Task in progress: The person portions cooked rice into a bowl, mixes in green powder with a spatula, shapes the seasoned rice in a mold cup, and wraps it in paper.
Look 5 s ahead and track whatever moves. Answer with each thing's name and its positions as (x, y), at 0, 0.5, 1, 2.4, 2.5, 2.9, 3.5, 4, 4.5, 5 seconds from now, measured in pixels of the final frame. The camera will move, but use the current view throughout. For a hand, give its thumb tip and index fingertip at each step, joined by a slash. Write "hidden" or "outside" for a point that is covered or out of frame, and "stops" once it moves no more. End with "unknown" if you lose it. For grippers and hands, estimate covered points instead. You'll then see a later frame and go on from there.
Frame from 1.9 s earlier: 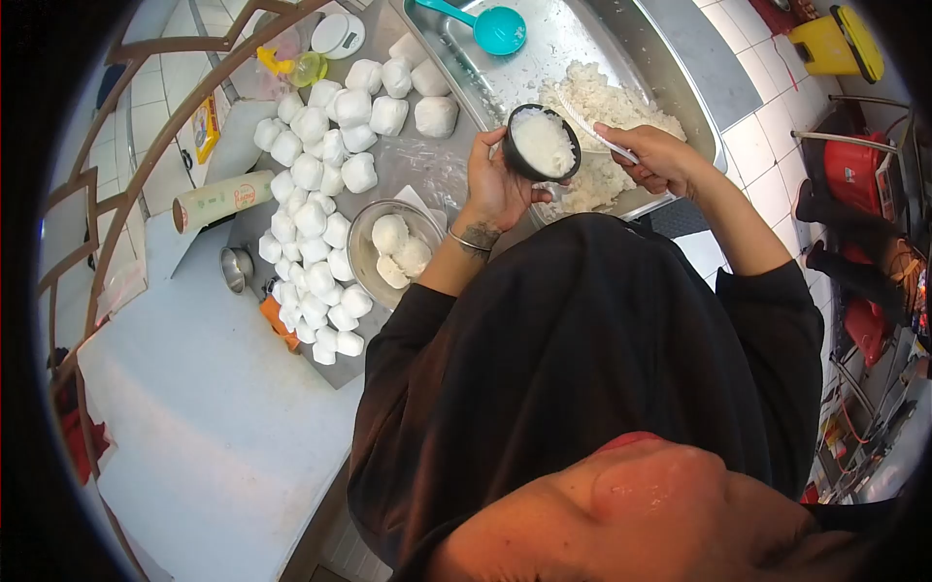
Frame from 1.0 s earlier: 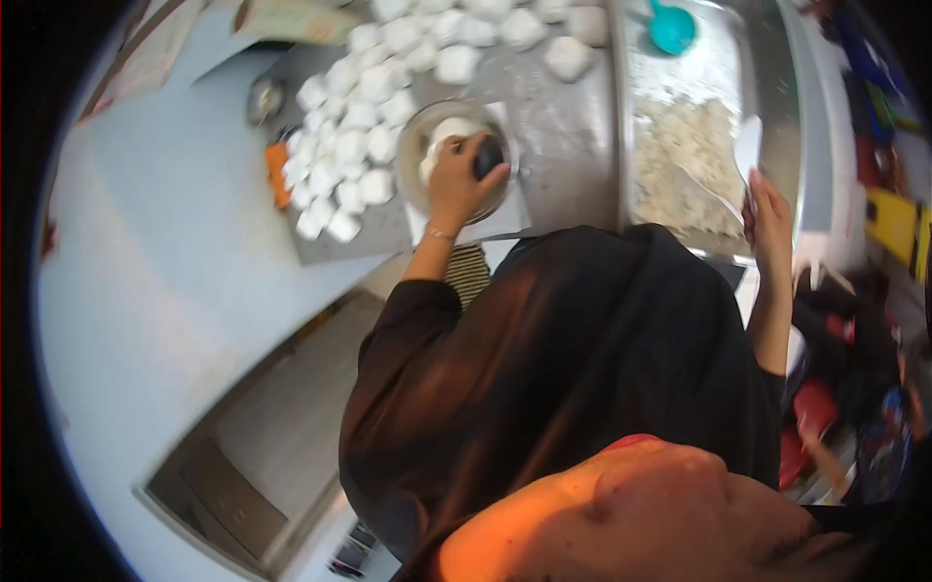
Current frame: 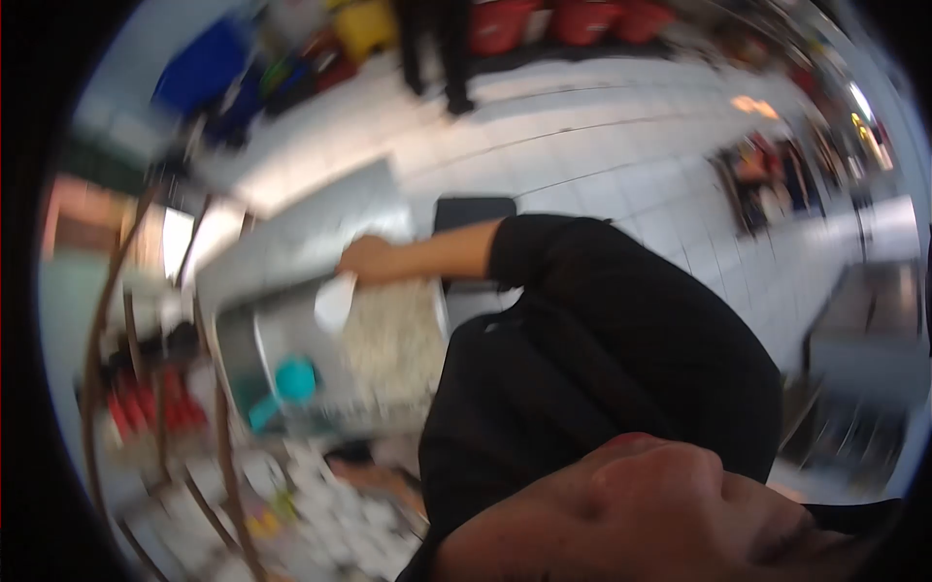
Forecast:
black mold cup: (349, 455) (368, 444) (359, 444) (360, 450) (360, 449) (361, 448) (363, 447) (359, 444) (364, 452) (373, 393)
white plastic rice paddle: (335, 298) (309, 336) (359, 299) stops
white dimpled rice paddle: hidden hidden (367, 404) (353, 420) (382, 416) (340, 424) (380, 434) (386, 420) (366, 426) (375, 416)
left hand: (337, 449)/(321, 448) (371, 475)/(352, 452) (361, 456)/(345, 449) (364, 466)/(345, 456) (364, 465)/(345, 454) (365, 463)/(345, 453) (365, 453)/(348, 450) (363, 452)/(344, 450) (359, 469)/(350, 455) (348, 407)/(368, 390)
right hand: (356, 287)/(344, 277) (309, 338)/(310, 335) (401, 359)/(403, 355) (365, 348)/(366, 337) (395, 356)/(400, 340) (343, 356)/(338, 347) (397, 384)/(392, 374) (406, 377)/(400, 374) (379, 366)/(372, 350) (417, 378)/(402, 372)

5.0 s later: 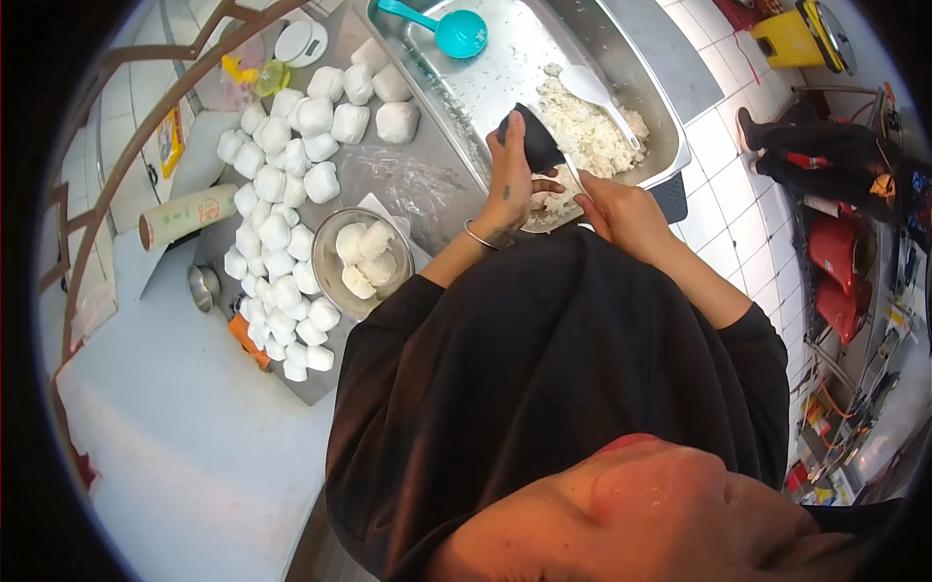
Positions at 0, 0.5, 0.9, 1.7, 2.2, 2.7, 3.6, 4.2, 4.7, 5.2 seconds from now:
black mold cup: (532, 140) (528, 154) (538, 165) (520, 157) (513, 159) (504, 162) (344, 289) (330, 307) (317, 318) (329, 311)
white dimpled rice paddle: (574, 172) (564, 147) (554, 166) (574, 134) (573, 135) (530, 156) (511, 132) (518, 158) (409, 237) (433, 255)
round steel mixing bowl: (363, 262) (363, 262) (363, 262) (363, 262) (363, 262) (363, 262) (363, 262) (363, 262) (361, 268) (373, 290)
left hand: (512, 115)/(522, 130) (495, 116)/(546, 135) (511, 126)/(552, 159) (483, 128)/(545, 152) (478, 124)/(544, 148) (467, 127)/(520, 141) (354, 281)/(335, 274) (306, 333)/(324, 293) (302, 339)/(306, 316) (320, 324)/(327, 311)
right hand: (586, 196)/(583, 175) (586, 153)/(613, 178) (562, 177)/(587, 184) (601, 145)/(624, 161) (595, 145)/(618, 158) (555, 162)/(591, 166) (524, 143)/(544, 165) (526, 189)/(536, 185) (401, 252)/(415, 247) (427, 285)/(433, 290)

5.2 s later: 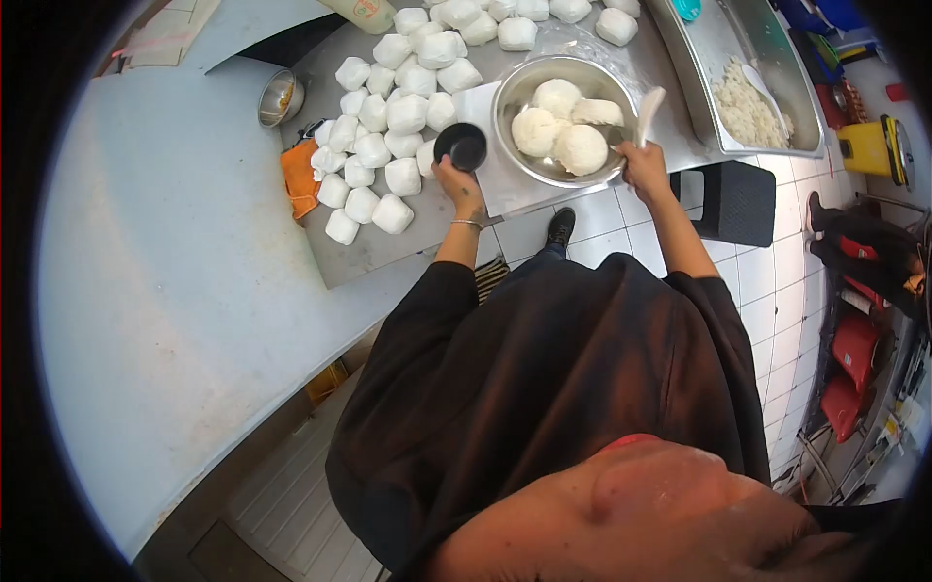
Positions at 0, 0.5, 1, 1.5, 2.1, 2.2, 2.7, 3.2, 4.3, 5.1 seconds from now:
black mold cup: (460, 147) (515, 215) (515, 215) hidden hidden hidden hidden hidden hidden hidden
white dimpled rice paddle: (647, 116) (696, 454) (644, 556) outside outside outside outside outside outside outside
round steel mixing bowl: (565, 121) (686, 416) (662, 472) (644, 530) (643, 569) (642, 575) outside outside outside outside
left hand: (441, 154)/(451, 151) (656, 363)/(659, 339) (649, 455)/(651, 444) (653, 512)/(644, 503) (647, 559)/(641, 551) (646, 566)/(641, 558) outside outside outside outside
right hand: (619, 147)/(621, 156) (667, 446)/(658, 446) (640, 544)/(636, 539) outside outside outside (551, 575)/(552, 572) outside outside outside

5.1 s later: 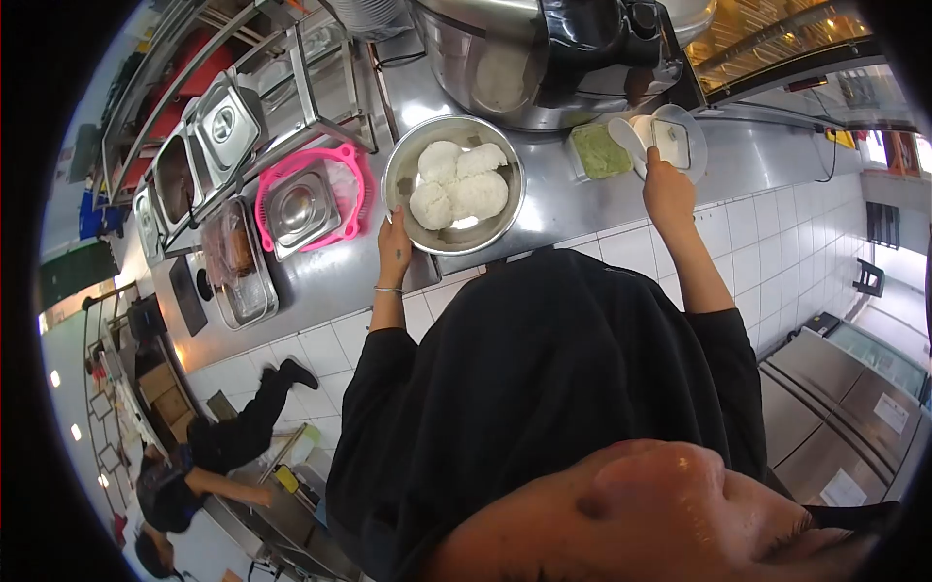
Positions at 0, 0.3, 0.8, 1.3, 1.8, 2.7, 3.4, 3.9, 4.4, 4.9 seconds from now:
white dimpled rice paddle: (629, 143) (625, 150) (622, 156) (600, 155) (524, 172) (483, 168) (469, 183) (501, 185) (504, 183) (510, 165)
left hand: (399, 207)/(408, 208) (410, 213)/(413, 204) (420, 219)/(423, 208) (419, 217)/(419, 203) (408, 206)/(414, 200) (402, 204)/(416, 214) (398, 177)/(403, 187) (401, 204)/(404, 217) (416, 225)/(427, 220) (418, 226)/(428, 219)
right hand: (654, 171)/(656, 164) (642, 172)/(645, 168) (635, 175)/(638, 183) (615, 175)/(617, 183) (547, 185)/(555, 190) (498, 181)/(508, 185) (483, 190)/(494, 184) (516, 202)/(526, 194) (522, 192)/(534, 184) (527, 184)/(539, 174)

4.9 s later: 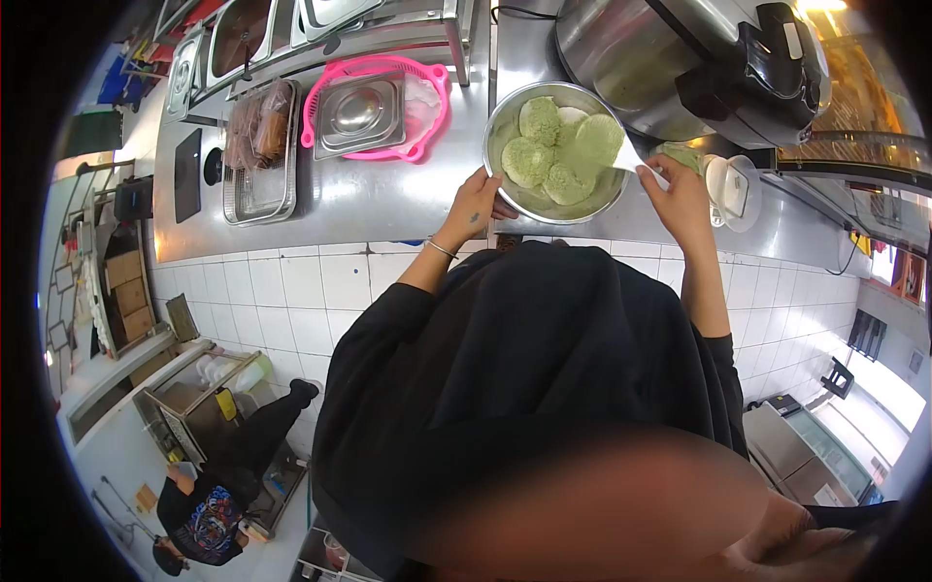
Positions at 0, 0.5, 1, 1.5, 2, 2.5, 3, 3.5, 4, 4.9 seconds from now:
white dimpled rice paddle: (619, 150) (598, 127) (623, 132) (703, 191) (594, 167) (591, 181) (591, 181) (591, 181) (591, 181) (568, 236)
round steel mixing bowl: (556, 151) (557, 152) (556, 153) (556, 154) (556, 153) (549, 151) (543, 148) (549, 149) (546, 163) (512, 219)
clear square container lid: (734, 189) (734, 189) (734, 189) (734, 189) (734, 189) (738, 189) (729, 190) (711, 179) (675, 167) (681, 165)
left hand: (497, 173)/(505, 171) (498, 174)/(505, 179) (496, 178)/(501, 185) (495, 177)/(499, 188) (497, 180)/(499, 169) (489, 175)/(491, 164) (495, 184)/(499, 185) (518, 194)/(511, 193) (520, 212)/(512, 208) (500, 281)/(515, 263)
right hand: (641, 172)/(647, 169) (625, 146)/(630, 143) (643, 157)/(643, 160) (701, 221)/(711, 207) (628, 207)/(628, 182) (732, 205)/(740, 194) (739, 222)/(743, 170) (723, 215)/(730, 156) (694, 202)/(695, 144) (692, 202)/(684, 192)

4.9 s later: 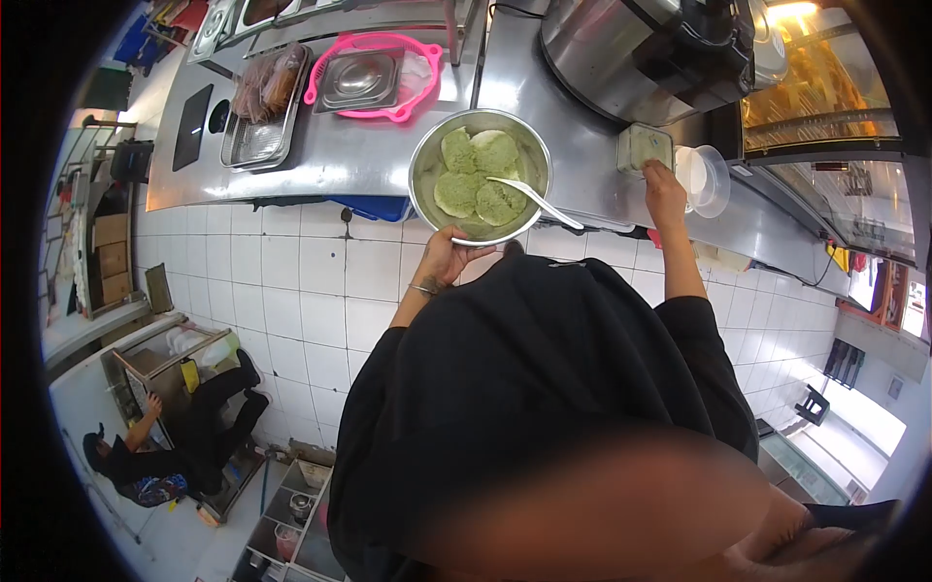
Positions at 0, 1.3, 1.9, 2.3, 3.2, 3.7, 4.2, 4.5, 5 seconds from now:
white dimpled rice paddle: (530, 196) (158, 290) (123, 294) (99, 277) (81, 235) (76, 247) (76, 234) (76, 219) (76, 217)
round steel mixing bowl: (479, 176) (157, 296) (119, 299) (103, 265) (83, 243) (77, 247) (75, 237) (76, 230) (75, 228)
left hand: (462, 232)/(479, 220) (169, 316)/(173, 303) (126, 309)/(128, 303) (107, 277)/(111, 273) (85, 251)/(87, 247) (79, 251)/(80, 248) (76, 243)/(78, 240) stops
right hand: (652, 176)/(645, 166) (159, 277)/(157, 283) (119, 284)/(119, 288) (97, 268)/(98, 271) (77, 230)/(79, 229) (74, 239)/(75, 237) (74, 230)/(74, 230) (73, 218)/(75, 216) (73, 219)/(75, 218)

